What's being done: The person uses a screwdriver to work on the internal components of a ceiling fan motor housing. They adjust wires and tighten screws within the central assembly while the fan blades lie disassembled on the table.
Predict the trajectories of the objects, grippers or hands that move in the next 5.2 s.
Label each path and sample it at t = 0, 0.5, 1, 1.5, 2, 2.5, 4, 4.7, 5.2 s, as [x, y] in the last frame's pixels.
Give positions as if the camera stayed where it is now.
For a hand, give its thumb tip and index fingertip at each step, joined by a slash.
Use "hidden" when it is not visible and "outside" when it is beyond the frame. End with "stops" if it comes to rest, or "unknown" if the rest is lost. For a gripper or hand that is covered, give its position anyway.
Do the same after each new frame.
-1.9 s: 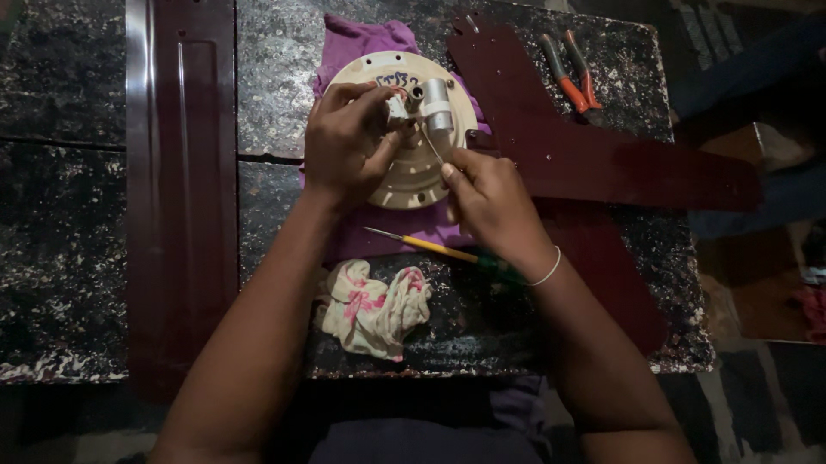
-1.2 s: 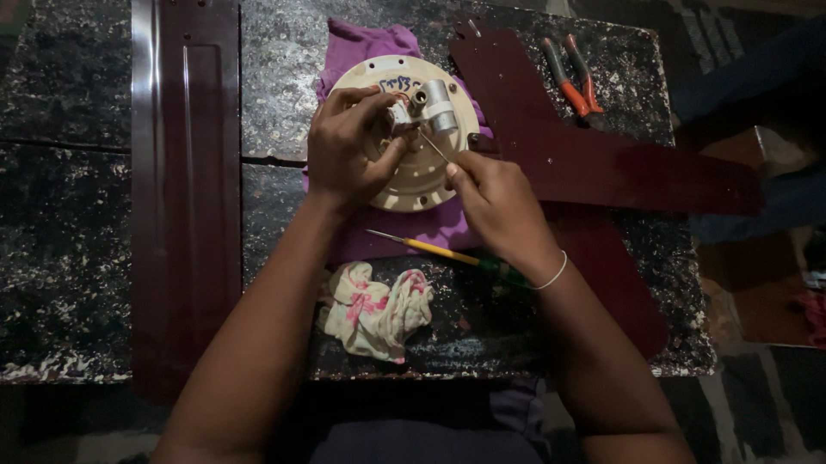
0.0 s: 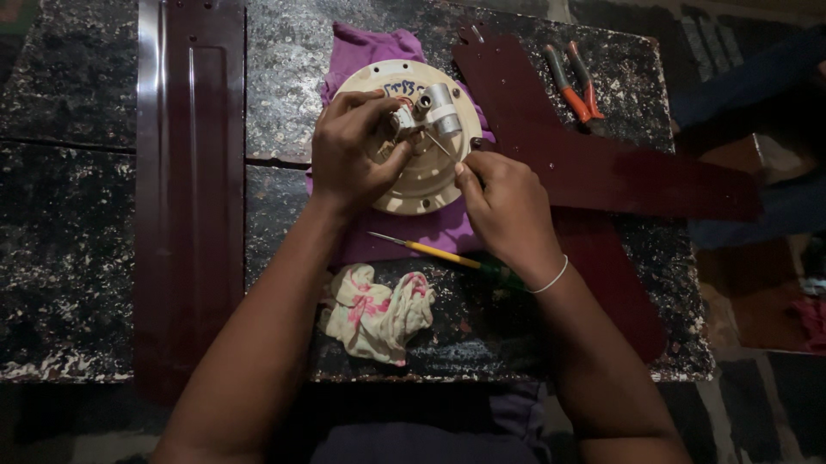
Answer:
green-handled screwdriver with bare metal shaft: [457, 162] [456, 162] [458, 153] [458, 149] [459, 155] [462, 149] [466, 146] [462, 157] [460, 152]
right hand: [459, 165]/[462, 173] [454, 165]/[456, 167] [471, 165]/[465, 144] [466, 169]/[465, 143] [472, 181]/[459, 154] [480, 161]/[465, 143] [471, 157]/[471, 143] [463, 167]/[467, 160] [480, 170]/[464, 152]

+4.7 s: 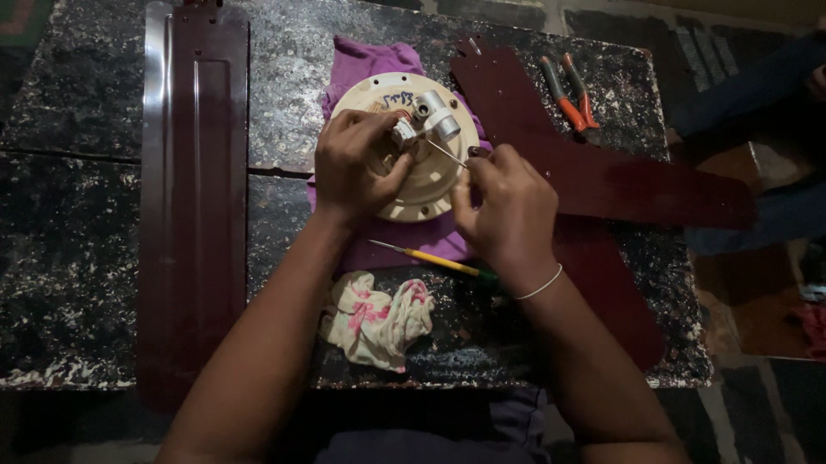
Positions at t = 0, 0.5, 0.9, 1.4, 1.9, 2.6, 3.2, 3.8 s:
right hand: [463, 175]/[467, 168] [480, 178]/[465, 161] [475, 183]/[466, 159] [458, 176]/[463, 155] [477, 168]/[467, 151] [471, 185]/[460, 150] [473, 169]/[462, 151] [476, 172]/[462, 163]

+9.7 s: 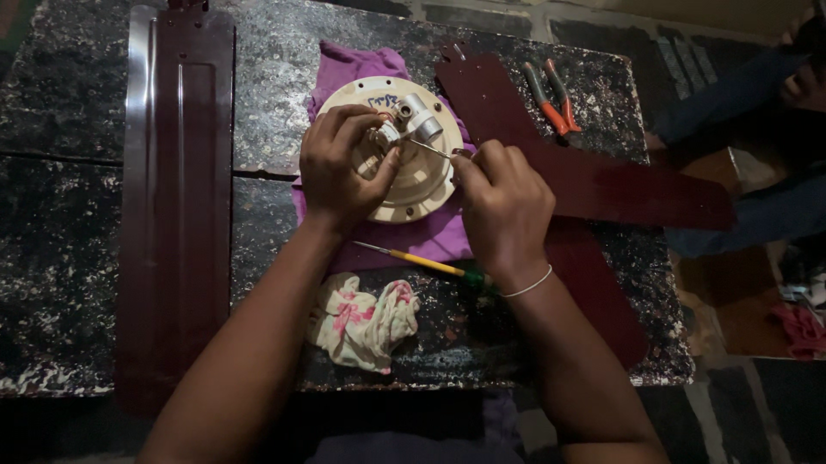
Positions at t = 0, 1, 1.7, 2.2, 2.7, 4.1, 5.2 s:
right hand: [467, 164]/[459, 156] [460, 178]/[451, 155] [461, 171]/[460, 163] [451, 183]/[445, 160] [442, 169]/[450, 169] [457, 164]/[462, 142] [466, 165]/[463, 147]

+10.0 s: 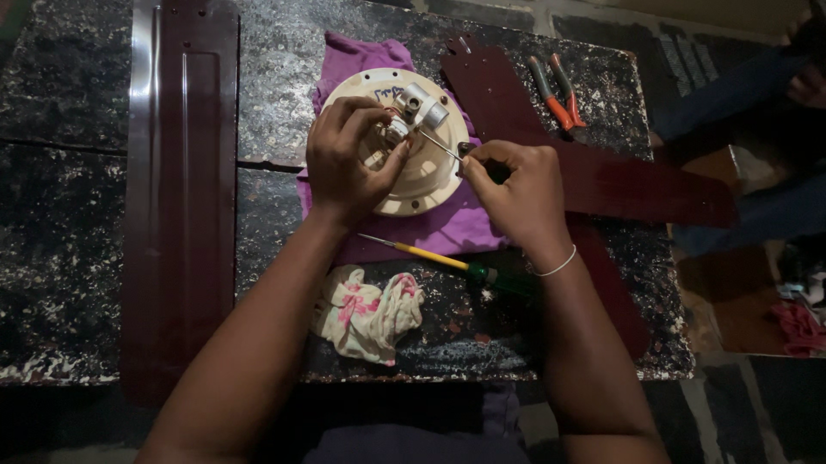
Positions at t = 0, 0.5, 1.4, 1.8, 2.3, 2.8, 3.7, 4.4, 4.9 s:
green-handled screwdriver with bare metal shaft: [461, 160] [463, 151] [462, 144] [469, 149] [468, 142] [469, 146] [467, 146] [472, 147] [467, 139]
right hand: [467, 160]/[470, 156] [469, 153]/[473, 144] [473, 159]/[470, 142] [473, 157]/[474, 146] [480, 146]/[477, 136] [475, 154]/[479, 143] [474, 150]/[480, 144] [476, 159]/[485, 140] [475, 150]/[471, 136]

